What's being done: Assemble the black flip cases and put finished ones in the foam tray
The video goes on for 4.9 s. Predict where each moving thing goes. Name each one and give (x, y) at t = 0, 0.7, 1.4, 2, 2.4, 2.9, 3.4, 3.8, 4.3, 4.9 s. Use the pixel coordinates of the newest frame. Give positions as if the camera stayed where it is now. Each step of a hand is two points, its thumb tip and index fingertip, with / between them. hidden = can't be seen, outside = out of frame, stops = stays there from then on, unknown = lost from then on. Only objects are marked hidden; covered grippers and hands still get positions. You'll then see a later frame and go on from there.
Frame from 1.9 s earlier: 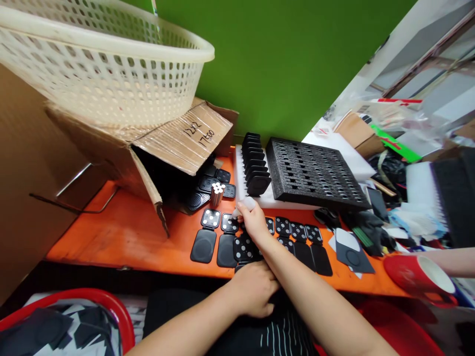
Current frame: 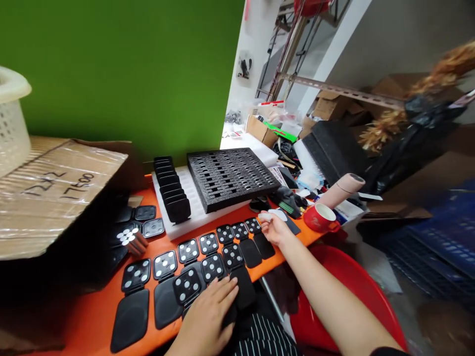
small white glue bottle: (266, 218) (264, 212) (245, 209) stops
black square cover plate: hidden hidden hidden hidden hidden hidden hidden hidden (264, 209) (280, 234)
left hand: (221, 323)/(241, 288) (220, 317)/(242, 289) (223, 312)/(242, 288) (223, 312)/(242, 288) (222, 314)/(242, 288) (224, 313)/(242, 288) (223, 313)/(243, 288) (223, 315)/(242, 287) (225, 314)/(243, 287) (226, 312)/(243, 287)
right hand: (264, 214)/(264, 214) (271, 210)/(271, 206) (247, 214)/(245, 213) (260, 212)/(260, 210) (265, 204)/(265, 206) (281, 218)/(277, 214) (265, 215)/(265, 212) (265, 214)/(264, 207) (264, 208)/(271, 211) (282, 238)/(276, 230)

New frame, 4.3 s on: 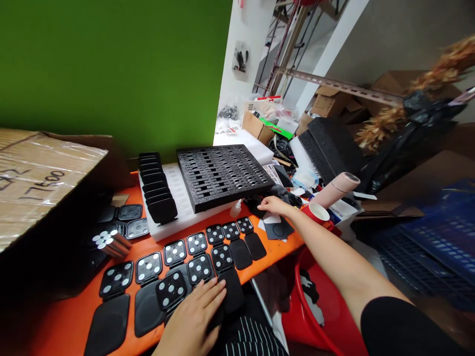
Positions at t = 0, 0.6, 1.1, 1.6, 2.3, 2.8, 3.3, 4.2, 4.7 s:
black square cover plate: (256, 209) (271, 235) (270, 236) (271, 232) (221, 257) stops
left hand: (210, 320)/(229, 291) (212, 318)/(229, 291) (212, 318)/(230, 292) (210, 323)/(228, 291) stops
right hand: (257, 208)/(263, 211) (273, 238)/(268, 230) (278, 244)/(266, 231) (279, 236)/(281, 239) (227, 255)/(231, 259) (225, 255)/(228, 259) (222, 255)/(226, 259) (215, 256)/(225, 253) (224, 280)/(216, 269)

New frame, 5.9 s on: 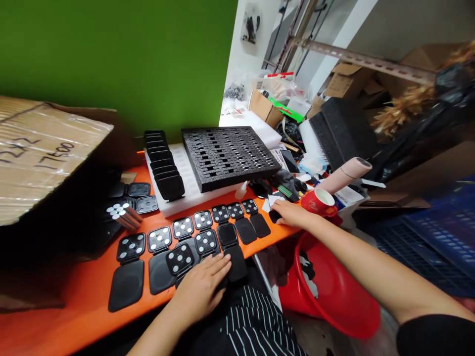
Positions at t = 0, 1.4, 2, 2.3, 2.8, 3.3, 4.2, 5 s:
black square cover plate: (275, 215) (205, 242) stops
black square cover plate: hidden hidden hidden hidden hidden (264, 192) (179, 259) (178, 260)
right hand: (277, 223)/(269, 212) (207, 236)/(214, 241) (206, 252)/(200, 250) (229, 231)/(225, 231) (261, 189)/(258, 185) (264, 187)/(266, 189) (181, 251)/(186, 255) (177, 254)/(188, 255)

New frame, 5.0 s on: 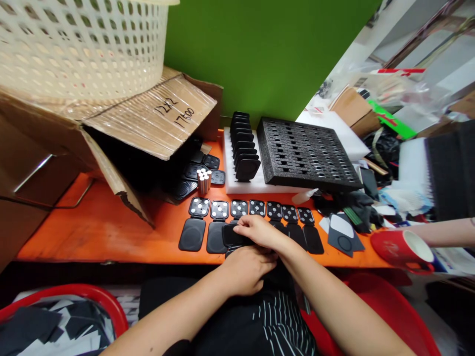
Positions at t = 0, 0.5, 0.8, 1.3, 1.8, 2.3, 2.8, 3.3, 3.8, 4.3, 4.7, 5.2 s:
black hinged flip case: (284, 252) (284, 252) (284, 252) (284, 252) (284, 252) (284, 252) (284, 252) (284, 252) (284, 252) (284, 252) (284, 253) (293, 259)
left hand: (266, 280)/(279, 264) (265, 279)/(279, 264) (266, 279)/(279, 264) (265, 279)/(279, 264) (265, 279)/(279, 264) (263, 279)/(277, 264) (264, 279)/(279, 264) (262, 279)/(271, 268) (259, 278)/(281, 266) (259, 276)/(280, 268) (261, 278)/(282, 271) (274, 264)/(280, 266)
right hand: (235, 229)/(243, 234) (235, 229)/(244, 235) (234, 230)/(243, 233) (234, 229)/(242, 233) (233, 228)/(241, 235) (234, 226)/(240, 236) (233, 227)/(239, 234) (247, 230)/(243, 234) (301, 230)/(291, 226) (286, 230)/(283, 227) (279, 228)/(275, 229) (292, 229)/(286, 236)

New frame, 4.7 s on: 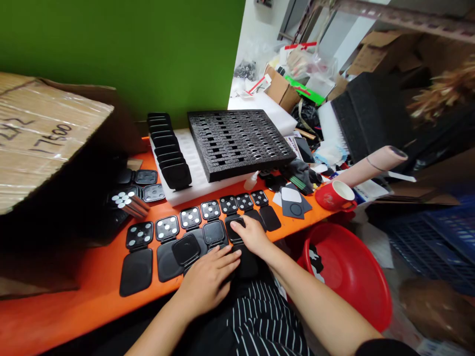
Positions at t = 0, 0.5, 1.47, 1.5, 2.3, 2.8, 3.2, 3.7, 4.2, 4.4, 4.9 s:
black hinged flip case: (240, 245) (245, 249) (230, 273) (228, 274) (247, 250) (227, 267) (202, 281) (200, 284) (170, 294) (150, 300) (161, 302)
black hinged flip case: (191, 264) (191, 264) (191, 264) (191, 264) (200, 264) (153, 290) (165, 308) (174, 301) (140, 325) (116, 335) (127, 333)
black square cover plate: (235, 228) (240, 233) (229, 265) (227, 267) (249, 230) (222, 245) (203, 257) (204, 258) (171, 266) (153, 272) (164, 274)
black square cover plate: (186, 248) (186, 248) (186, 248) (186, 248) (192, 246) (135, 272) (155, 286) (164, 278) (126, 302) (99, 312) (115, 307)
left hand: (225, 280)/(243, 263) (230, 262)/(238, 261) (230, 273)/(230, 278) (228, 276)/(228, 283) (179, 291)/(207, 259) (132, 284)/(145, 268) (178, 309)/(178, 292) (193, 303)/(194, 292) (155, 322)/(155, 296) (132, 330)/(133, 303) (140, 338)/(147, 313)
right hand: (232, 223)/(230, 224) (240, 221)/(238, 228) (230, 270)/(231, 279) (228, 274)/(229, 284) (249, 244)/(239, 238) (228, 257)/(220, 254) (201, 276)/(200, 274) (203, 279)/(203, 282) (183, 295)/(184, 294) (175, 309)/(177, 302) (155, 309)/(159, 310)

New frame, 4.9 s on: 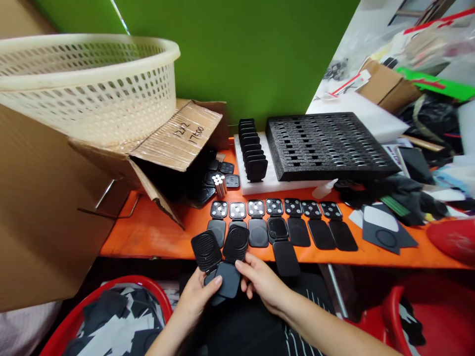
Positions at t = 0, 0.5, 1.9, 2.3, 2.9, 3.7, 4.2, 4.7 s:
black hinged flip case: (232, 262) (236, 294) hidden hidden hidden hidden hidden hidden
black square cover plate: (236, 243) (226, 270) hidden hidden hidden hidden hidden hidden
black square cover plate: hidden hidden hidden hidden (358, 203) (328, 209) stops
left hand: (223, 276)/(223, 264) (208, 266)/(214, 258) unknown
right hand: (233, 262)/(231, 267) (245, 289)/(232, 278) (357, 203)/(358, 200) (348, 204)/(358, 197) (365, 203)/(370, 210) (339, 206)/(339, 211) (336, 206)/(340, 212) (355, 198)/(353, 193)

